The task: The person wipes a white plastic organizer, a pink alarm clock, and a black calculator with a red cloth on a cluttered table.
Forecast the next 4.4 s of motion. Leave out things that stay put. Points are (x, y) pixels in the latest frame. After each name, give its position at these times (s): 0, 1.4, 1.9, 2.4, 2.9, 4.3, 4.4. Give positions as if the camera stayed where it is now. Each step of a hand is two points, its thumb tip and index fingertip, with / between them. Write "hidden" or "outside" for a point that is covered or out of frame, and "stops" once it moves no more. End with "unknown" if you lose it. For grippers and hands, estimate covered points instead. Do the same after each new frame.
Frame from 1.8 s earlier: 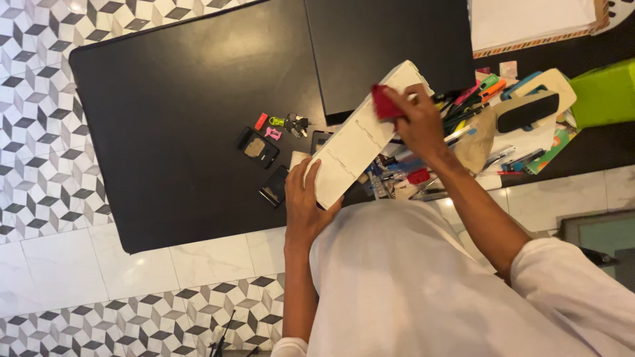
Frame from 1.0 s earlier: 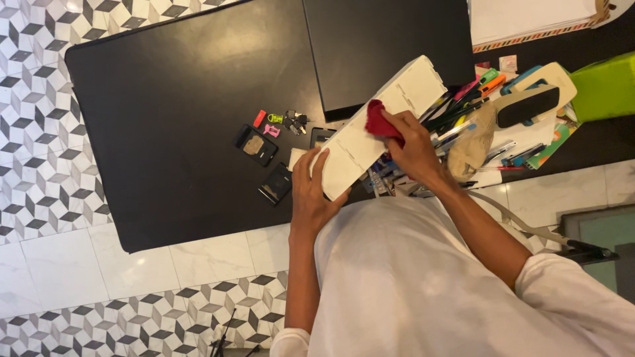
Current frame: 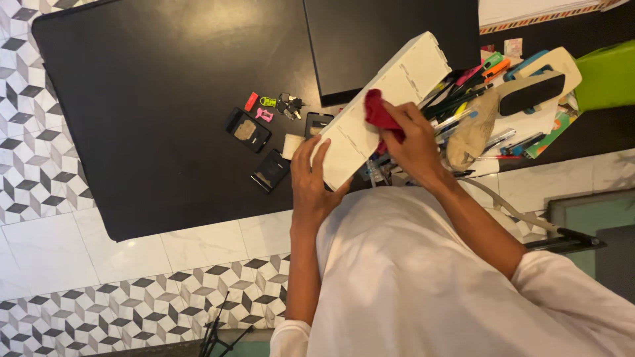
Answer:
red cloth: (380, 113) (361, 153) (342, 152) (346, 176) (340, 167) (368, 120) (386, 104)
left hand: (348, 179)/(327, 140) (352, 175)/(319, 135) (353, 174)/(309, 137) (353, 175)/(307, 131) (350, 178)/(315, 128) (344, 178)/(322, 136) (345, 177)/(322, 135)
right hand: (383, 129)/(384, 103) (363, 169)/(359, 142) (347, 166)/(340, 138) (360, 185)/(343, 163) (352, 175)/(338, 151) (373, 128)/(370, 104) (388, 114)/(391, 90)

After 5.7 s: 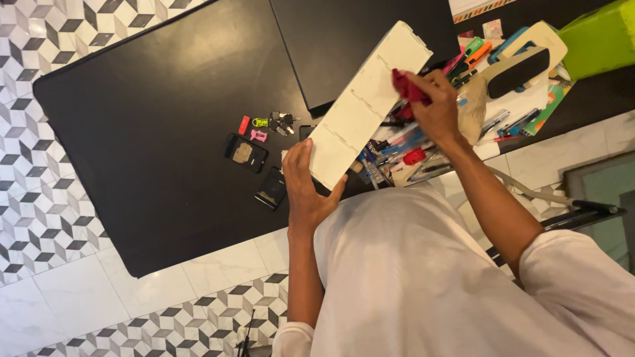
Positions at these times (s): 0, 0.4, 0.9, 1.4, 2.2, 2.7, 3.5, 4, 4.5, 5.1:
white plastic organizer tray: (366, 105) (364, 109) (360, 107) (359, 104) (359, 107) (353, 96) (336, 103) (339, 101) (345, 100) (347, 97)
red cloth: (408, 88) (406, 84) (392, 72) (396, 47) (421, 72) (418, 89) (356, 51) (373, 41) (360, 65) (379, 51)
left hand: (343, 176)/(309, 140) (334, 180)/(302, 139) (335, 179)/(304, 139) (335, 177)/(305, 138) (337, 178)/(307, 141) (331, 169)/(317, 149) (284, 153)/(302, 151) (291, 154)/(304, 153) (297, 155)/(311, 152) (296, 153)/(305, 147)
right hand: (413, 92)/(406, 71) (415, 93)/(404, 71) (405, 78)/(392, 56) (405, 52)/(393, 33) (434, 80)/(419, 57) (420, 95)/(422, 74) (358, 70)/(354, 58) (382, 42)/(373, 33) (376, 67)/(365, 58) (387, 48)/(380, 47)

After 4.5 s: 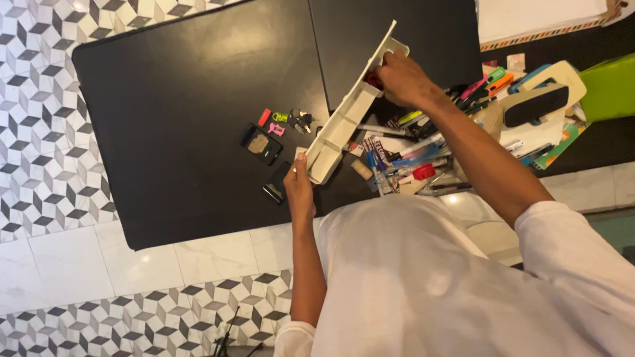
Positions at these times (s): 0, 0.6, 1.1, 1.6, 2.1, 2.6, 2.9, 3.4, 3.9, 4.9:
white plastic organizer tray: (353, 109) (355, 107) (360, 102) (357, 103) (356, 98) (361, 99) (359, 98) (360, 96) (354, 93) (364, 98)
red cloth: (373, 77) (393, 67) (395, 67) (369, 86) (364, 82) (366, 97) (364, 91) (362, 97) (350, 117) (349, 120)
left hand: (299, 155)/(313, 154) (298, 153)/(308, 148) (303, 148)/(319, 151) (301, 150)/(317, 150) (304, 152)/(318, 149) (311, 153)/(323, 150) stops
right hand: (388, 81)/(379, 72) (400, 65)/(394, 63) (415, 67)/(395, 56) (378, 101)/(370, 91) (376, 97)/(371, 89) (373, 112)/(360, 95) (369, 104)/(357, 84) (378, 110)/(363, 100) (364, 134)/(345, 114) (355, 141)/(349, 132)

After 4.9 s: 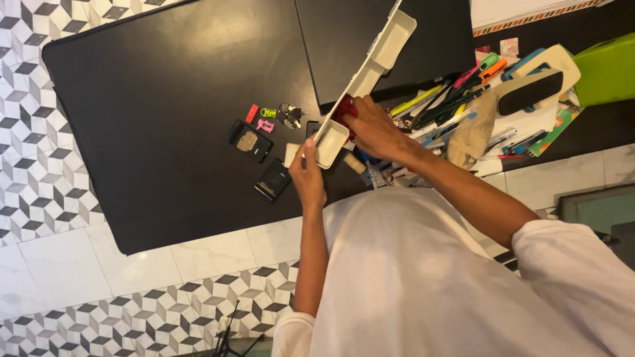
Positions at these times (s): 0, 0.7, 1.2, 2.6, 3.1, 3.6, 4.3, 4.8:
white plastic organizer tray: (361, 85) (356, 80) (358, 77) (368, 74) (366, 87) (377, 89) (378, 95) (317, 109)
red cloth: (345, 109) (353, 109) (336, 126) (341, 122) (340, 133) (334, 143) (339, 145) (376, 114)
left hand: (309, 142)/(316, 135) (309, 143)/(319, 136) (323, 141)/(325, 130) (323, 134)/(327, 125) (314, 134)/(322, 127) (323, 137)/(328, 130) (319, 145)/(324, 137) (261, 166)/(268, 158)
right hand: (352, 130)/(346, 121) (357, 129)/(350, 108) (334, 148)/(338, 137) (339, 137)/(352, 123) (352, 155)/(340, 136) (329, 159)/(340, 154) (352, 158)/(352, 145) (398, 120)/(394, 113)

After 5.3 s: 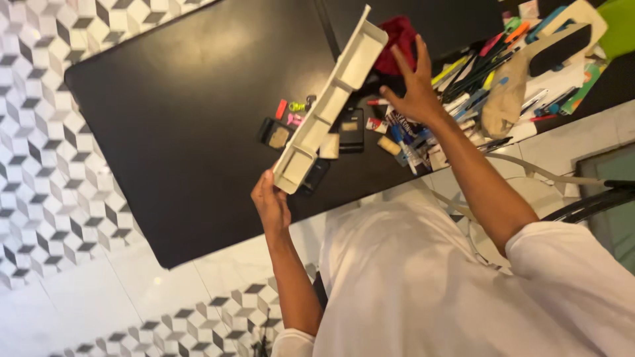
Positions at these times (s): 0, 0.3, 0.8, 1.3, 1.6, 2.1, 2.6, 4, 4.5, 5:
white plastic organizer tray: (328, 104) (364, 92) (485, 72) outside outside outside outside (498, 4) outside (505, 4)
left hand: (266, 171)/(280, 160) (285, 152)/(299, 143) (401, 105)/(405, 103) (475, 5)/outside (504, 15)/(483, 5) (504, 28)/(474, 26) (506, 35)/(471, 34) (455, 27)/outside (468, 22)/outside (481, 84)/(474, 73)
right hand: (381, 90)/(393, 48) (420, 95)/(430, 64) (527, 63)/(546, 24) outside outside outside outside outside outside (542, 45)/(538, 36)

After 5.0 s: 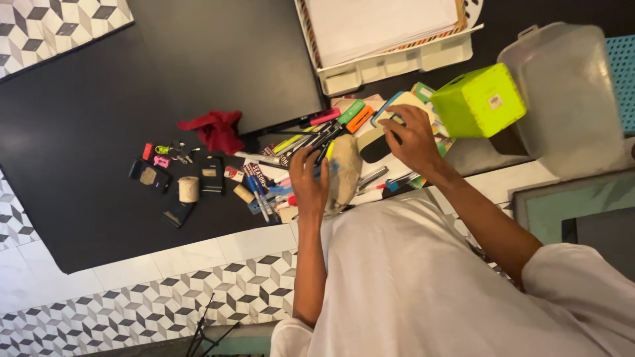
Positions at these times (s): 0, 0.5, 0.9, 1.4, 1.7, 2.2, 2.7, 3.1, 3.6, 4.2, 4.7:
translucent plastic container: (566, 97) (566, 97) (566, 97) (566, 97) (566, 97) (548, 109) (591, 75) outside outside outside outside
left hand: (325, 160)/(317, 151) (316, 190)/(311, 180) (325, 191)/(324, 180) (389, 163)/(387, 151) (490, 152)/(493, 137) (562, 111)/(572, 94) (609, 94)/(622, 76) (595, 94)/(597, 78) (571, 105)/(572, 85) (592, 82)/(588, 72) (547, 68)/(540, 57)
right hand: (387, 131)/(381, 123) (367, 182)/(363, 173) (365, 194)/(362, 187) (452, 164)/(455, 150) (532, 157)/(545, 140) (540, 178)/(598, 132) (583, 151)/outside outside (619, 7)/outside (600, 15)/outside (542, 120)/(554, 73)

